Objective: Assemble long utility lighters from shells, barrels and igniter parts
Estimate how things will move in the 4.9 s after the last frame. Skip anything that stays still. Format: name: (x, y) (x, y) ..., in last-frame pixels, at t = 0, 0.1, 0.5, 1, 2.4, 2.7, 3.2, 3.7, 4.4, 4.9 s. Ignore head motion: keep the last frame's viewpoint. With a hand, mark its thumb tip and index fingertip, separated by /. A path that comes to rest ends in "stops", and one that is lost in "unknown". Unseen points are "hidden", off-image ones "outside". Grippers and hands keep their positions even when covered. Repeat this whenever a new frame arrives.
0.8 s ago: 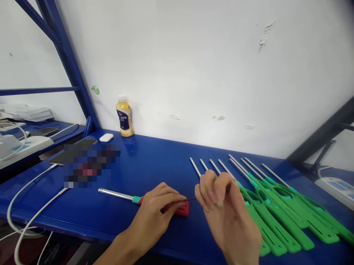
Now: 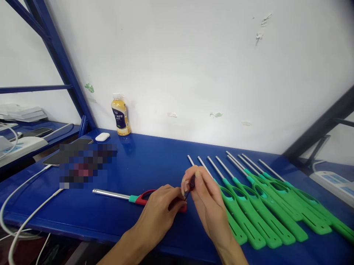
red utility lighter: (142, 199) (141, 199) (140, 199) (140, 199) (142, 200) (142, 200) (141, 199) (142, 201) (141, 200) (197, 192)
small red-handled screwdriver: (189, 189) (189, 188) (189, 189) (186, 189) (186, 190) (189, 190) (184, 191) (188, 192) (190, 189) (313, 199)
left hand: (180, 201)/(185, 206) (181, 201)/(187, 203) (175, 209)/(182, 201) (175, 209)/(183, 201) (176, 210)/(184, 203) (177, 210)/(184, 202) (177, 211)/(183, 204) (177, 209)/(184, 201) (175, 208)/(184, 200) (217, 244)/(221, 226)
right hand: (196, 174)/(184, 183) (192, 176)/(181, 183) (190, 180)/(183, 167) (187, 182)/(176, 170) (189, 181)/(179, 171) (191, 178)/(185, 173) (189, 184)/(174, 173) (190, 181)/(180, 174) (194, 180)/(185, 175) (326, 189)/(341, 164)

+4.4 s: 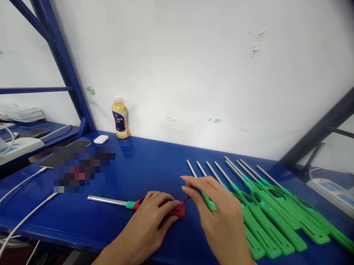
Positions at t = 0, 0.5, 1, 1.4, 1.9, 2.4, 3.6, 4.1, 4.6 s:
red utility lighter: (138, 205) (195, 197) (185, 177) stops
small red-handled screwdriver: (189, 195) (311, 207) hidden hidden hidden hidden hidden hidden (273, 167)
bunch of green utility lighters: (265, 210) (265, 210) (259, 204) (252, 203) (242, 195) (235, 187) (233, 184) stops
left hand: (173, 214)/(183, 205) (216, 253)/(220, 234) (242, 248)/(259, 223) (261, 254)/(263, 218) (265, 256)/(263, 214) (262, 222)/(263, 202) (172, 159)/(171, 152) (163, 158)/(161, 152) (164, 159)/(162, 153)
right hand: (193, 186)/(185, 180) (324, 198)/(337, 173) unknown

